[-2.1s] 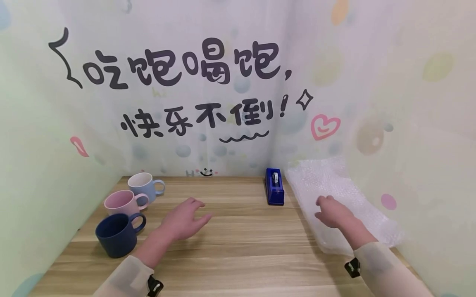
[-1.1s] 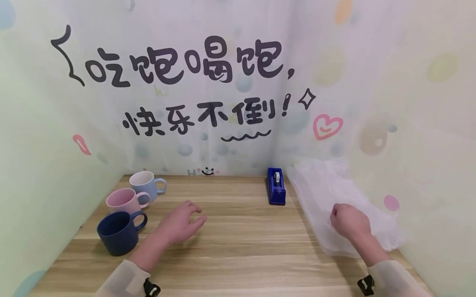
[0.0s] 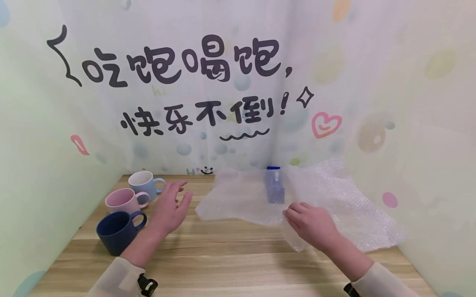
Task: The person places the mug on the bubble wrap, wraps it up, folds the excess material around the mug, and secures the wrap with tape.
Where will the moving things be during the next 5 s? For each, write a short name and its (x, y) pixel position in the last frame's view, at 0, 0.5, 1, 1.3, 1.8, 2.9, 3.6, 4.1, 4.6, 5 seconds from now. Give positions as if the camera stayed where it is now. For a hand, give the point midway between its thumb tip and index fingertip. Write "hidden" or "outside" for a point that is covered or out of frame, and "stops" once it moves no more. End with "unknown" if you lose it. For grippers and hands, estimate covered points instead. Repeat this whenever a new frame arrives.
dark blue mug: (117, 233) (117, 233) (117, 233) (117, 233) (117, 233) (117, 233) (119, 233) (121, 232) (179, 199) (236, 207)
clear bubble wrap sheet: (253, 200) (236, 227) (239, 232) (239, 236) stops
left hand: (190, 186) (208, 216) (206, 233) (204, 236) (202, 240) (119, 206) (119, 229) (121, 227) (179, 194) (234, 201)
right hand: (284, 214) (269, 233) (270, 226) (272, 231) stops

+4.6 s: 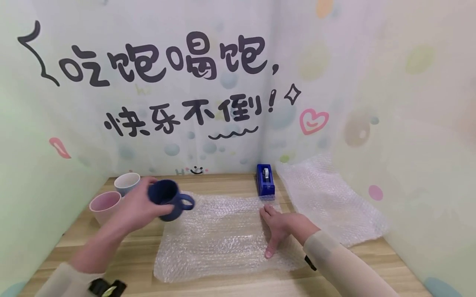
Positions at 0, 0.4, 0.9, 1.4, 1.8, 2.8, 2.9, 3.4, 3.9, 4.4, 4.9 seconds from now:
dark blue mug: (167, 200) (225, 206) (235, 213) stops
left hand: (166, 195) (223, 200) (235, 206) (236, 206) (235, 206) (234, 208) (234, 208) (235, 208) (234, 208) (205, 192) (174, 198)

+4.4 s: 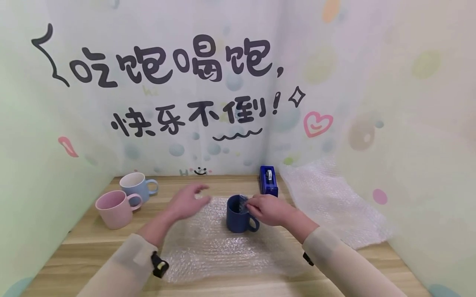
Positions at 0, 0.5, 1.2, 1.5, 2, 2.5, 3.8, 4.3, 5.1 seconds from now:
clear bubble wrap sheet: (228, 237) (228, 237) (229, 236) (238, 240) (241, 241) (242, 242) (246, 239) (246, 240) (248, 234)
left hand: (209, 192) (178, 198) (197, 197) (222, 200) (233, 208) (230, 212) stops
right hand: (247, 208) (247, 207) (247, 208) (247, 207) (249, 210) (247, 207) (238, 207) (237, 205) (238, 275)

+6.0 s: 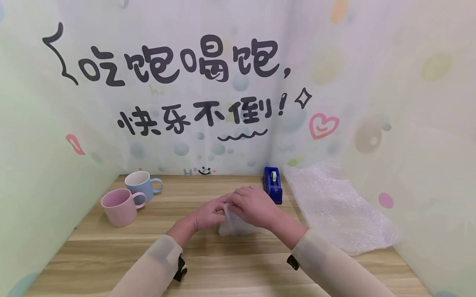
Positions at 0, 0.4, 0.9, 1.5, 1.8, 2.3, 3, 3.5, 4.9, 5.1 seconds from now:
left hand: (228, 218) (231, 219) (231, 203) (230, 206) (230, 212) (231, 212) (234, 218) (227, 207) (233, 208) (232, 208)
right hand: (228, 206) (238, 211) (239, 207) (240, 217) (240, 219) (238, 218) (249, 207) (246, 213) stops

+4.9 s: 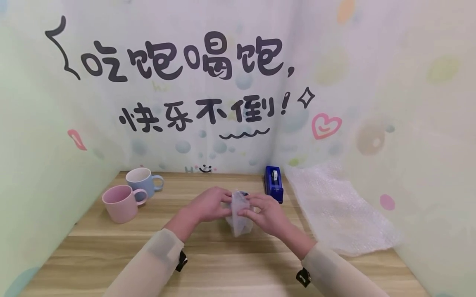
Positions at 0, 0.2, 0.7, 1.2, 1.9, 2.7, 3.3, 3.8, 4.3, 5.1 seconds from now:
right hand: (242, 213) (245, 212) (245, 206) (242, 207) (242, 214) (244, 211) (270, 183) (278, 186) (276, 183) (275, 190)

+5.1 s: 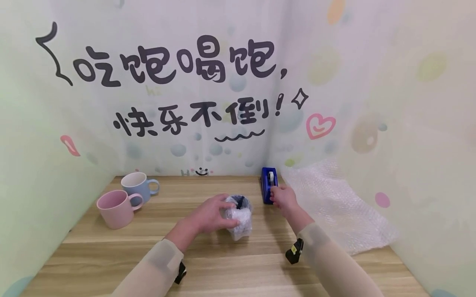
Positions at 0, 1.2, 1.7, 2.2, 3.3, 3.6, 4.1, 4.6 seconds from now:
strip of clear tape: (271, 185) (270, 189) (270, 203) hidden (269, 214) (267, 201) (253, 200) (239, 194)
right hand: (271, 191) (273, 199) (268, 225) unknown

